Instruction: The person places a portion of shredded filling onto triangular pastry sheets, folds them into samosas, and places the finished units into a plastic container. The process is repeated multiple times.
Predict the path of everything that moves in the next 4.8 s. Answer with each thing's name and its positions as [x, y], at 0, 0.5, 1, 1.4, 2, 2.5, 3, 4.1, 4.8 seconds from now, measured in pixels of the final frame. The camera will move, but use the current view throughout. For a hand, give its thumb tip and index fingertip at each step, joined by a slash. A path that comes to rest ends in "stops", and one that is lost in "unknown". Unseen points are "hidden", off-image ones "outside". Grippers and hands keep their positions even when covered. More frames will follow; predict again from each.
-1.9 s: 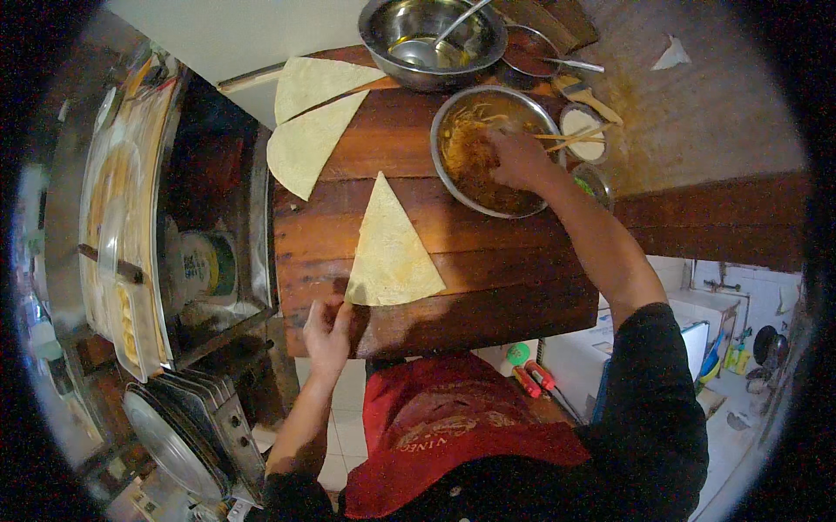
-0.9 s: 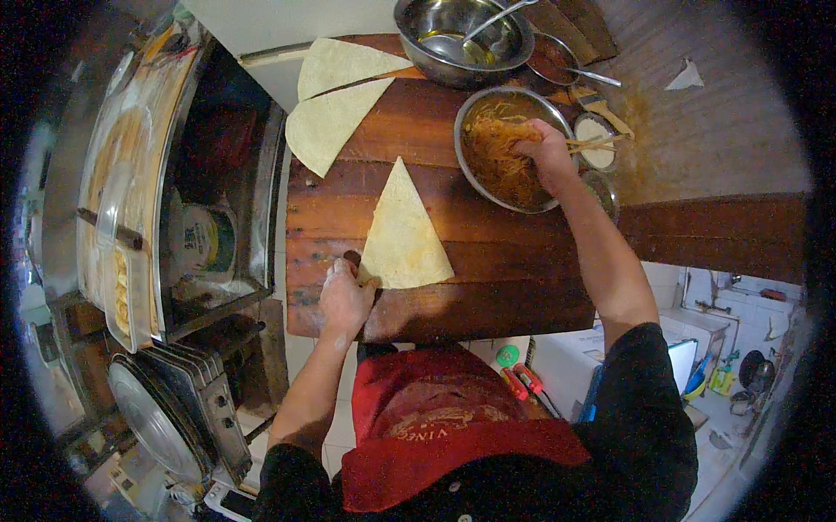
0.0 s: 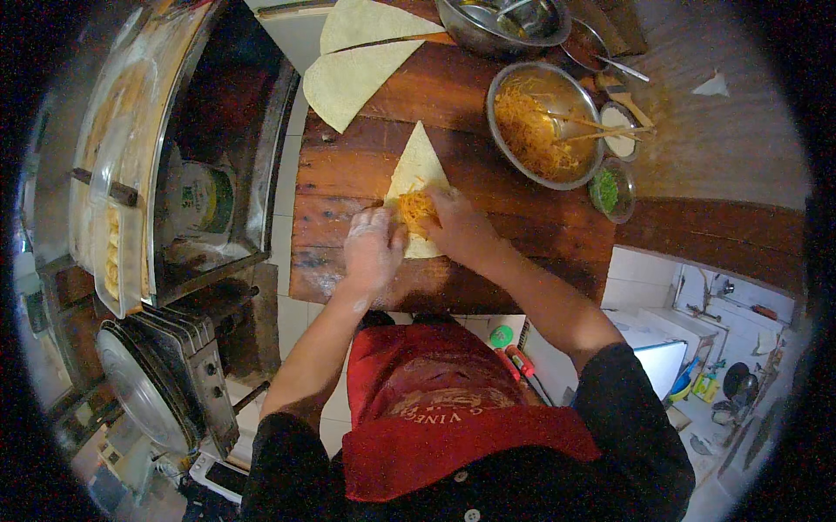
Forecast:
handful of shredded orange filling: [417, 210] [424, 203] [421, 206] [426, 206] [420, 210] [420, 210] [424, 210] [420, 192] [420, 190]
left hand: [398, 232]/[388, 212] [413, 256]/[417, 234] [412, 253]/[407, 233] [411, 239]/[411, 209] [411, 261]/[417, 244] [380, 257]/[373, 243] [402, 254]/[393, 236] [412, 269]/[417, 239] [407, 241]/[411, 216]
right hand: [428, 221]/[430, 194] [428, 177]/[429, 169] [440, 230]/[438, 217] [441, 209]/[440, 193] [479, 141]/[481, 132] [527, 175]/[534, 159] [456, 244]/[466, 238] [431, 263]/[428, 239] [431, 244]/[426, 221]

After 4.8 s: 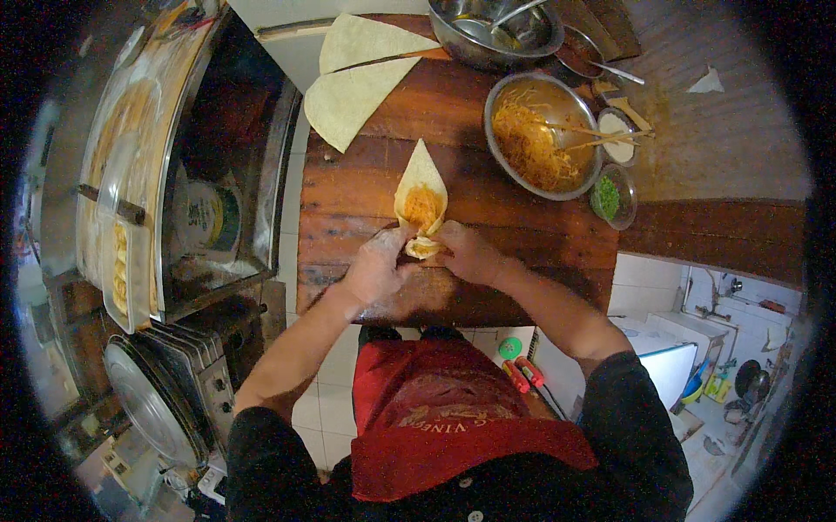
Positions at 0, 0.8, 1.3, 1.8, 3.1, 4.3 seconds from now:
triangular pastry sheet: [421, 209] [422, 201] [424, 206] [424, 201] [420, 195] [423, 167]
left hand: [410, 257]/[413, 232] [414, 247]/[421, 226] [414, 260]/[416, 235] [409, 238]/[419, 218] [416, 201]/[419, 180] [411, 175]/[416, 175]
right hand: [434, 259]/[428, 237] [446, 225]/[449, 209] [443, 249]/[436, 233] [445, 240]/[438, 219] [440, 213]/[431, 193] [426, 172]/[435, 162]

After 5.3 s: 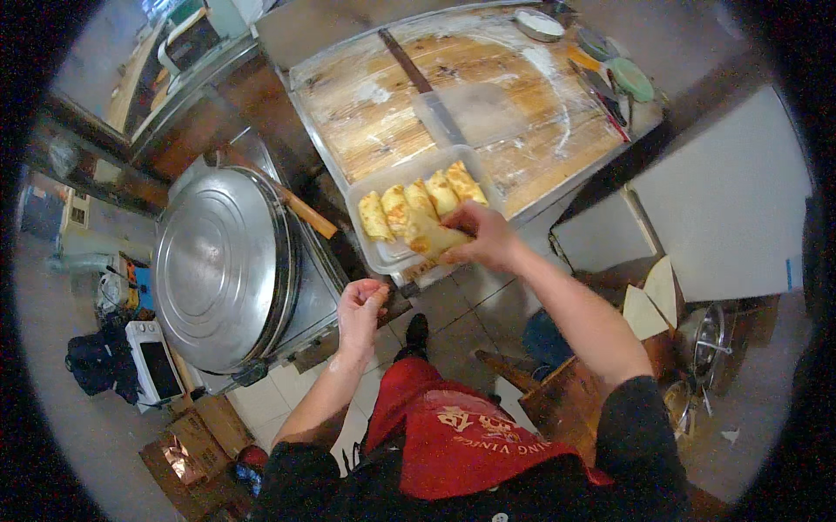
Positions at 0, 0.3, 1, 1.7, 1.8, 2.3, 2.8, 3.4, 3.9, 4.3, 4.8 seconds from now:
triangular pastry sheet: [432, 235] [399, 261] [377, 257] hidden hidden hidden hidden hidden hidden hidden hidden
triangular pastry sheet: [643, 315] [643, 315] [640, 320] [611, 369] [598, 395] [593, 405] stops
handful of shredded orange filling: hidden hidden hidden hidden hidden hidden hidden [653, 407] [656, 416] [600, 414] [601, 409]
left hand: [383, 289]/[377, 285] [372, 268]/[370, 264] [363, 314]/[366, 324] [516, 395]/[510, 396] [541, 412]/[535, 413] [603, 430]/[599, 428] [591, 434]/[587, 431] [574, 415]/[573, 403] [573, 419]/[569, 410] [573, 411]/[571, 402] [592, 426]/[601, 418]
right hand: [448, 257]/[448, 226] [405, 253]/[395, 248] [605, 300]/[615, 295] [608, 403]/[608, 398] [591, 431]/[592, 425] [638, 421]/[655, 403] [646, 404]/[656, 390] [655, 407]/[661, 401] [658, 419]/[666, 413] [595, 422]/[608, 410] [611, 405]/[614, 398]

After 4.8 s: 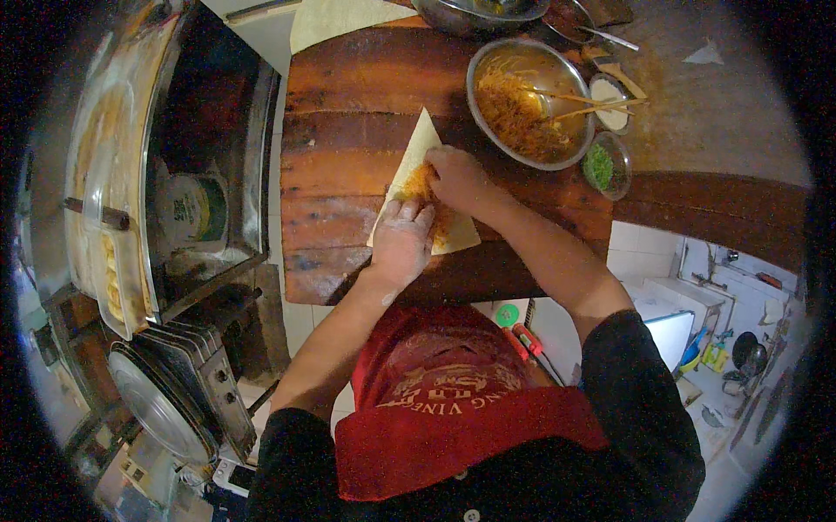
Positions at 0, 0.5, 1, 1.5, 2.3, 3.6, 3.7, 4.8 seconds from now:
left hand: [425, 229]/[428, 208] [412, 248]/[413, 228] [412, 241]/[422, 215] [377, 252]/[378, 235] [388, 255]/[373, 232] [420, 266]/[431, 237] [419, 270]/[430, 242] [418, 219]/[412, 202]
right hand: [433, 178]/[430, 164] [440, 220]/[441, 206] [448, 235]/[444, 218] [467, 201]/[467, 192] [468, 244]/[480, 228] [449, 252]/[443, 234] [449, 252]/[442, 234] [440, 217]/[445, 215]

